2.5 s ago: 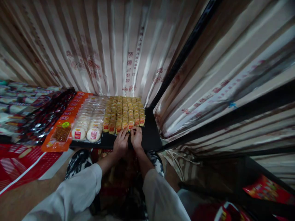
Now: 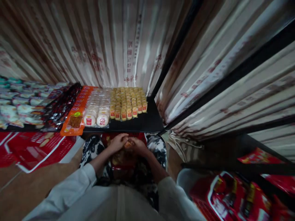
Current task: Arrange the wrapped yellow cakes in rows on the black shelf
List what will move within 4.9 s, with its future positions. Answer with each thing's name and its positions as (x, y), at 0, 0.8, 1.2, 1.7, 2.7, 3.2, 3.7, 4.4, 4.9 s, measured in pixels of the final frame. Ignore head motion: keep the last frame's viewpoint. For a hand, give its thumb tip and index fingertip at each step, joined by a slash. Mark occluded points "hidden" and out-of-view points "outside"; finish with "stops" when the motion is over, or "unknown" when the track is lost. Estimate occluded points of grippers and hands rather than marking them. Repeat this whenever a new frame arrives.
wrapped yellow cake: (128, 144) (144, 118) (141, 112) stops
wrapped yellow cake: hidden hidden hidden hidden hidden hidden hidden (141, 129) (149, 114)
left hand: (126, 139)/(128, 135) (141, 126)/(144, 121) (142, 120)/(144, 116) (142, 119)/(144, 116) (135, 153)/(136, 152) unknown
right hand: (128, 147)/(126, 141) (144, 121)/(143, 118) (143, 114)/(143, 111) (144, 114)/(143, 111) unknown

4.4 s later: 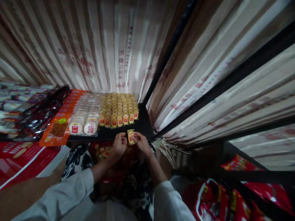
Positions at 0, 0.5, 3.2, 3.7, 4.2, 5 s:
wrapped yellow cake: (131, 137) (140, 121) (137, 118) stops
wrapped yellow cake: hidden hidden hidden (110, 156) (113, 153) (120, 136)
left hand: (125, 139)/(126, 135) (138, 131)/(139, 127) (108, 164)/(109, 162) (108, 158)/(110, 156) (109, 154)/(109, 149) (118, 135)/(119, 130)
right hand: (131, 137)/(131, 134) (141, 121)/(141, 119) (111, 159)/(108, 157) (114, 153)/(115, 150) (116, 156)/(116, 153) (121, 139)/(121, 135)

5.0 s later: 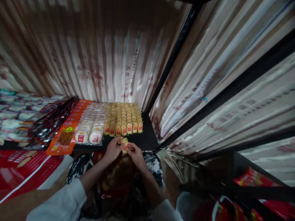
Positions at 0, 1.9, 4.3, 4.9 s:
wrapped yellow cake: (124, 145) (142, 110) hidden hidden
left hand: (123, 145)/(124, 139) (140, 108)/(142, 109) unknown
right hand: (126, 149)/(126, 144) (142, 111)/(142, 112) (124, 167)/(121, 158) (139, 138)/(139, 130)

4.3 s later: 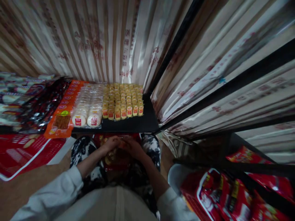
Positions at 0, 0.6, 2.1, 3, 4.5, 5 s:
wrapped yellow cake: hidden (139, 118) (142, 95) (145, 98) (145, 112) (145, 112)
right hand: (124, 148)/(122, 140) (139, 122)/(140, 113) (143, 97)/(144, 95) (146, 98)/(147, 93) (127, 141)/(124, 137) unknown

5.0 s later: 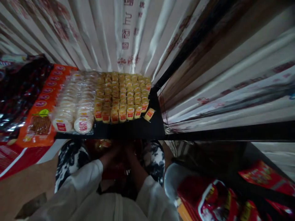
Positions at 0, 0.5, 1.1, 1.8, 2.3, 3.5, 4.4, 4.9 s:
wrapped yellow cake: (149, 114) (149, 114) (149, 114) (149, 114) (149, 114) (151, 114) (154, 97) (154, 96)
wrapped yellow cake: hidden hidden (128, 147) (160, 90) (151, 93) (155, 89) (155, 89) hidden

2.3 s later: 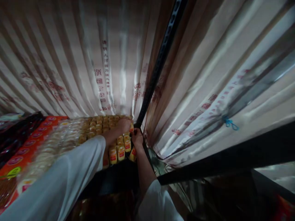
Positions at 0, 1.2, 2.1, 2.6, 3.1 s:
wrapped yellow cake: (133, 155) (134, 152) (135, 134) (133, 133) (132, 133)
right hand: (134, 132)/(133, 129) (134, 156)/(141, 148) (137, 137)/(137, 129) (135, 136)/(134, 132) (134, 134)/(134, 132)

